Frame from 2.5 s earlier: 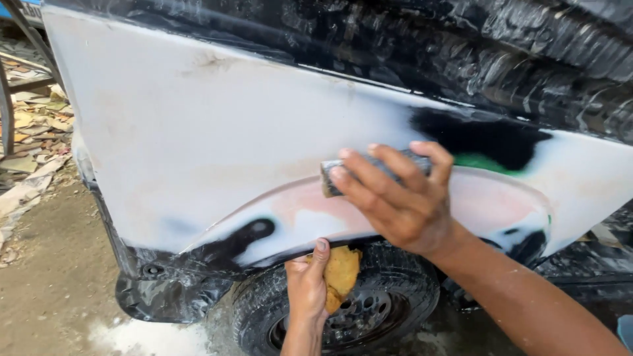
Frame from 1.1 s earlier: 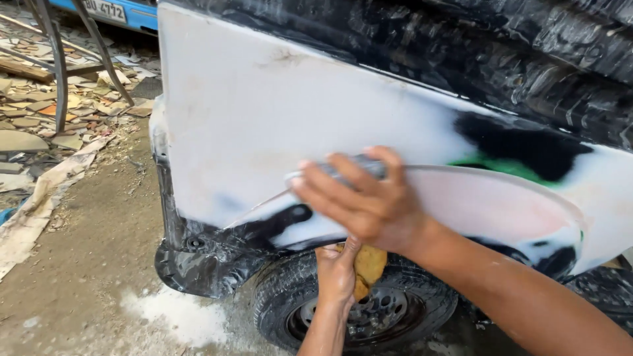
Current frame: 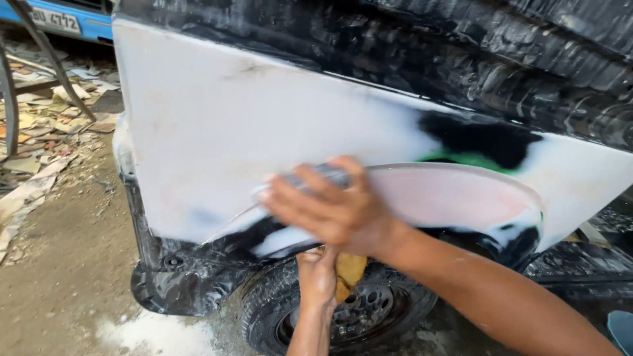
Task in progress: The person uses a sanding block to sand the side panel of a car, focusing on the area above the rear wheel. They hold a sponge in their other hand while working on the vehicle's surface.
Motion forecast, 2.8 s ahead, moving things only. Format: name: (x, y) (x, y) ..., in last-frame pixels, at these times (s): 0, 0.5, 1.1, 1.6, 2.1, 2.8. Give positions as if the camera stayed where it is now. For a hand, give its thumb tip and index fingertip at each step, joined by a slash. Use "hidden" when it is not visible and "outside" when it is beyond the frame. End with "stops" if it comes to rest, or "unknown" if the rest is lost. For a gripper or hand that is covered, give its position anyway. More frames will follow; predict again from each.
gray sanding block: (309, 182) (323, 178) (410, 167) (421, 165) (469, 167) (505, 173)
yellow sponge: (347, 272) (347, 269) (352, 264) (353, 260) stops
left hand: (348, 235)/(335, 224) (335, 236)/(341, 233) (333, 232)/(334, 265) (332, 231)/(330, 266) (327, 230)/(333, 263) (326, 231)/(330, 263)
right hand: (284, 196)/(262, 197) (300, 190)/(284, 188) (367, 181)/(380, 168) (378, 175)/(394, 166) (444, 179)/(449, 165) (466, 180)/(486, 167)

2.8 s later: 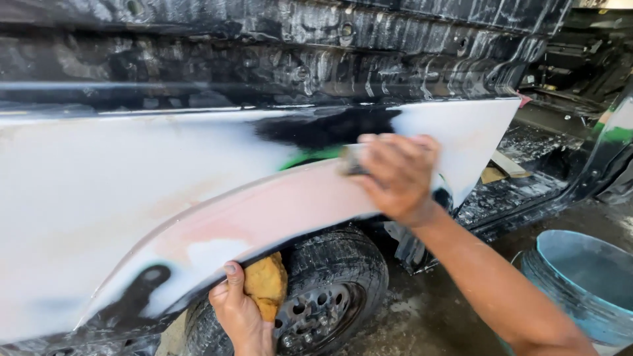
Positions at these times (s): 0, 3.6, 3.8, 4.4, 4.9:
gray sanding block: (378, 158) (445, 167) (426, 163) (424, 161) (412, 157)
right hand: (347, 173)/(355, 158) (414, 175)/(429, 161) (403, 172)/(416, 162) (393, 173)/(414, 152) (385, 166)/(399, 155)

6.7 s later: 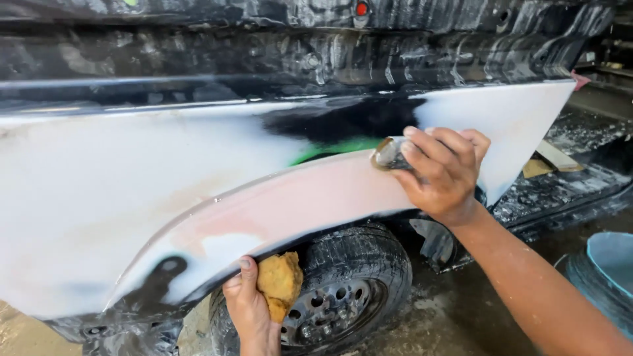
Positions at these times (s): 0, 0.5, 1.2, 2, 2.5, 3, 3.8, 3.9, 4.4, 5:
gray sanding block: (412, 152) (417, 152) (374, 158) (361, 161) (518, 163) (526, 203) (454, 162) (421, 158) (392, 160) (367, 156)
yellow sponge: (280, 283) (278, 279) (275, 284) (299, 302) (233, 222) (443, 165) (302, 289) (314, 280) (325, 259) (314, 254)
left hand: (245, 259)/(260, 284) (242, 259)/(259, 275) (239, 262)/(258, 273) (290, 283)/(275, 276) (251, 230)/(242, 213) (459, 170)/(459, 172) (292, 301)/(321, 271) (322, 278)/(333, 247) (327, 234)/(300, 269) (316, 236)/(297, 275)
right hand: (383, 165)/(395, 151) (380, 168)/(399, 150) (352, 169)/(363, 153) (347, 164)/(339, 163) (495, 172)/(544, 148) (535, 201)/(560, 195) (432, 170)/(457, 154) (391, 168)/(413, 150) (372, 166)/(382, 155) (352, 172)/(361, 152)

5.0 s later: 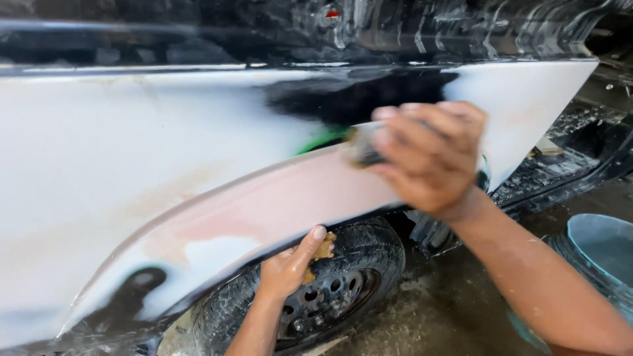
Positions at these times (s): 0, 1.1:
gray sanding block: (394, 141) (522, 157)
left hand: (321, 231)/(300, 276) (312, 233)/(294, 233)
right hand: (372, 161)/(388, 137) (494, 165)/(533, 145)

